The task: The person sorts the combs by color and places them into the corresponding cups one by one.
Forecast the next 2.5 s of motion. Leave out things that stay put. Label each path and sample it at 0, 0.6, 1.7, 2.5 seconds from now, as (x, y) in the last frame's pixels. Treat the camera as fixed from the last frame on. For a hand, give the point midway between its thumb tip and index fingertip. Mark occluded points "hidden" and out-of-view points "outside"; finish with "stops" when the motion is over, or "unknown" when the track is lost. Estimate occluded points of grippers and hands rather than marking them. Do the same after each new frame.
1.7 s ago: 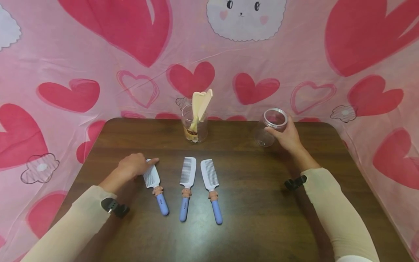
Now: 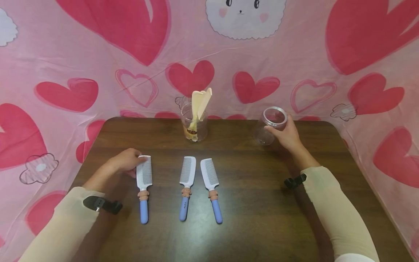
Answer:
light blue comb with purple handle: (143, 188) (148, 171) (182, 120) (225, 90)
left hand: (143, 163) (139, 145) (157, 97) (203, 68)

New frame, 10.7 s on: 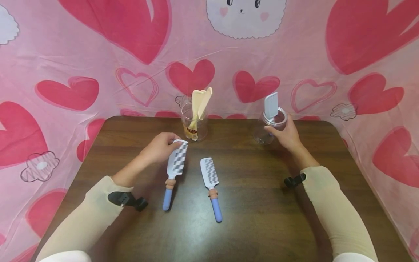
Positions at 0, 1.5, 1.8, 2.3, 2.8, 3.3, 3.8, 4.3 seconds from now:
light blue comb with purple handle: (173, 174) (205, 136) (219, 124) (243, 111) (256, 101) (261, 97) (266, 103) (268, 108)
left hand: (180, 143) (199, 110) (208, 98) (230, 88) (241, 78) (248, 77) (254, 83) (257, 90)

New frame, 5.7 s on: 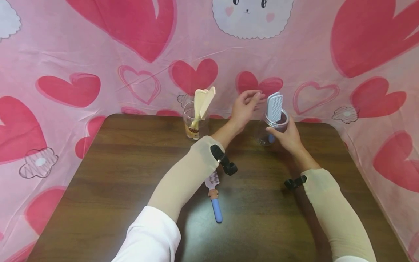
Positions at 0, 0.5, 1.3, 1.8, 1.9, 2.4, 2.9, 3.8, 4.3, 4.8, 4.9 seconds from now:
left hand: (263, 92) (255, 115) (217, 139) (202, 149) (201, 150) (203, 157) (209, 164) (208, 163) (211, 163) (214, 158) (214, 157)

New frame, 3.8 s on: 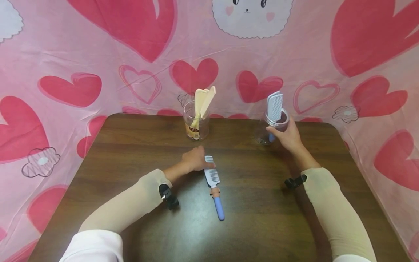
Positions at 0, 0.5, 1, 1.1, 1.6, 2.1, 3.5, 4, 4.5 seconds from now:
light blue comb with purple handle: (214, 186) (213, 184) (213, 184) (213, 184) (215, 177) (218, 161) (255, 94) (264, 94) (271, 100)
left hand: (208, 163) (211, 162) (214, 157) (214, 156) (216, 150) (212, 134) (238, 71) (253, 71) (265, 76)

